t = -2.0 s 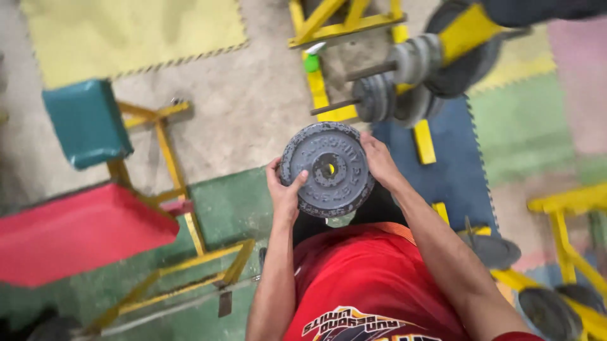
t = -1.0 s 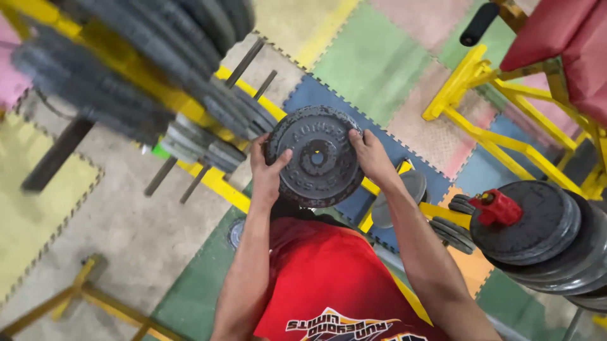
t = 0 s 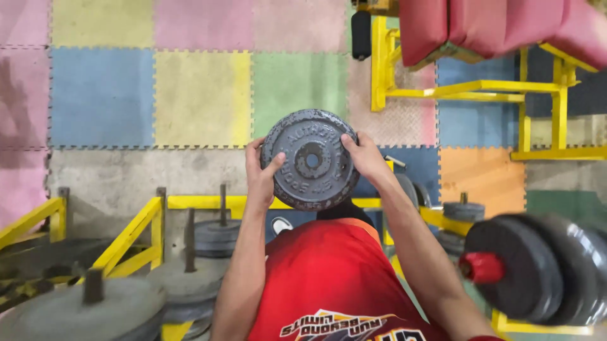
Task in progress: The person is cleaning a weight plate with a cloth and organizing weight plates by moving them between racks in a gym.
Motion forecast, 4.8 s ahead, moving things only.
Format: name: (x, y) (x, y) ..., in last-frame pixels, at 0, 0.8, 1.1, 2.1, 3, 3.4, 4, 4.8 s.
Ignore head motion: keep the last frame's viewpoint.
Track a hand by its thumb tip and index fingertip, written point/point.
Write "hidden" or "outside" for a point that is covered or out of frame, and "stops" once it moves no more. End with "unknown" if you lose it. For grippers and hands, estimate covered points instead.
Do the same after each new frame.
grey 10 lb weight plate: (312, 159) (420, 21) outside outside outside outside stops
left hand: (283, 155)/(267, 138) outside outside outside outside outside outside (500, 1)/outside
right hand: (343, 135)/(346, 139) (452, 11)/(448, 23) outside/(465, 4) outside outside outside outside outside

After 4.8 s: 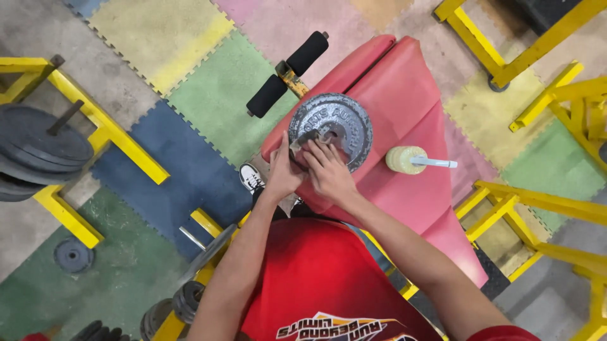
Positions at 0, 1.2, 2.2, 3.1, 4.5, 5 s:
grey 10 lb weight plate: (330, 134) (328, 134) (333, 136) (360, 144) (334, 149) (335, 148)
reddish cleaning cloth: (313, 150) (337, 107) (357, 164) (365, 159) (352, 178) (352, 173)
left hand: (306, 174)/(282, 132) (294, 170)/(282, 130) (313, 123)/(303, 108) (350, 142)/(353, 128) (311, 174)/(325, 167) (315, 188)/(313, 137)
right hand: (311, 167)/(305, 149) (320, 124)/(313, 112) (362, 156)/(373, 149) (367, 151)/(377, 139) (355, 173)/(366, 156) (354, 165)/(366, 145)

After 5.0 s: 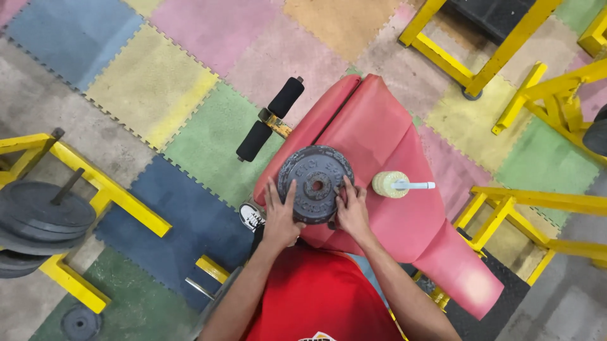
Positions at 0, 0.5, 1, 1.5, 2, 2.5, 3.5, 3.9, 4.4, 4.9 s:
grey 10 lb weight plate: (317, 185) (322, 175) stops
reddish cleaning cloth: (340, 204) (341, 198) (333, 168) (316, 183) (320, 152) (310, 164) (306, 155) (339, 186) (308, 163) (329, 183)
left hand: (303, 226)/(293, 179) (302, 213)/(300, 166) (310, 209)/(275, 164) (307, 209)/(277, 167) (310, 213)/(275, 167) (310, 213)/(276, 167) (309, 214)/(275, 168) (310, 214)/(276, 167) (309, 215)/(277, 169) (308, 204)/(276, 166)
right hand: (338, 198)/(347, 177) (341, 191)/(351, 169) (330, 176)/(325, 151) (304, 201)/(299, 181) (314, 158)/(318, 139) (310, 176)/(297, 160) (307, 166)/(298, 149) (337, 196)/(340, 179) (309, 174)/(303, 157) (330, 195)/(332, 176)

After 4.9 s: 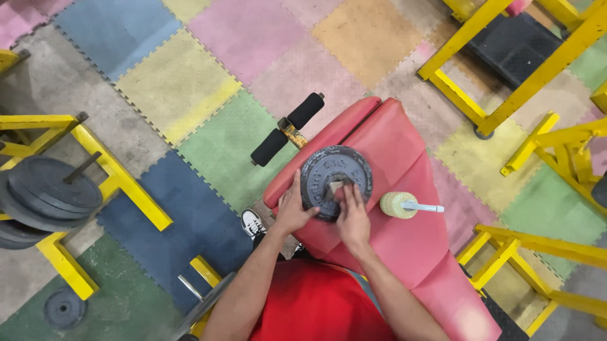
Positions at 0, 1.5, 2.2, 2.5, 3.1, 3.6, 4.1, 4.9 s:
grey 10 lb weight plate: (336, 183) (334, 197) (305, 182) (220, 168) (65, 197) outside outside outside
reddish cleaning cloth: (342, 192) (377, 144) (377, 144) (377, 144) hidden hidden hidden hidden
left hand: (319, 211)/(294, 170) (307, 192)/(297, 177) (278, 178)/(279, 170) (189, 171)/(191, 165) (24, 226)/(37, 220) outside outside outside
right hand: (342, 205)/(346, 187) (361, 189)/(361, 194) (329, 168)/(334, 173) (240, 148)/(250, 151) (65, 160)/(82, 158) outside outside outside

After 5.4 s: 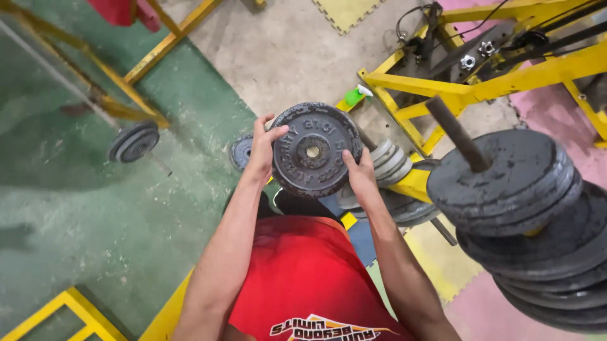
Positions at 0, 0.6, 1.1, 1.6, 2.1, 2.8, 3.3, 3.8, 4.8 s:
grey 10 lb weight plate: (313, 151) (308, 100) (296, 91) (304, 107) (308, 115) (316, 120) (332, 137) (342, 148) (341, 148)
left hand: (283, 129)/(272, 114) (295, 59)/(294, 57) (294, 65)/(292, 67) (299, 103)/(298, 88) (307, 110)/(304, 103) (314, 116)/(312, 119) (329, 136)/(330, 137) (337, 152)/(338, 145) (261, 131)/(251, 129)
right hand: (345, 152)/(348, 145) (332, 99)/(339, 99) (309, 72)/(319, 75) (309, 94)/(320, 97) (316, 101)/(325, 103) (320, 101)/(333, 102) (340, 123)/(352, 118) (349, 135)/(360, 129) (280, 133)/(281, 132)

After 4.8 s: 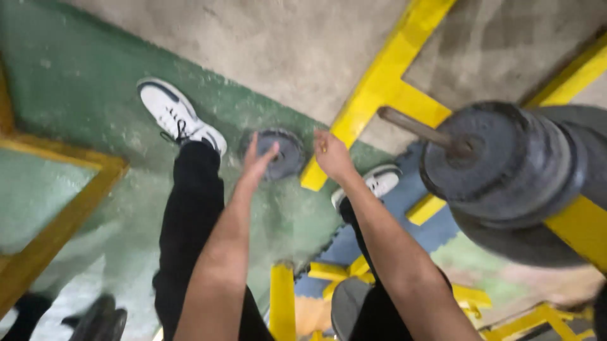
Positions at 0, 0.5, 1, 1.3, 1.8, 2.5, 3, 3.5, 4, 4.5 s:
grey 10 lb weight plate: (276, 154) (284, 150) (288, 151) (285, 150) (278, 216) outside outside outside outside outside
left hand: (278, 146)/(255, 133) (279, 145)/(249, 135) (272, 141)/(254, 145) (267, 135)/(248, 140) (216, 214)/(203, 205) unknown
right hand: (318, 143)/(316, 133) (301, 140)/(313, 129) (299, 139)/(317, 133) (303, 136)/(314, 136) (325, 195)/(336, 199) unknown

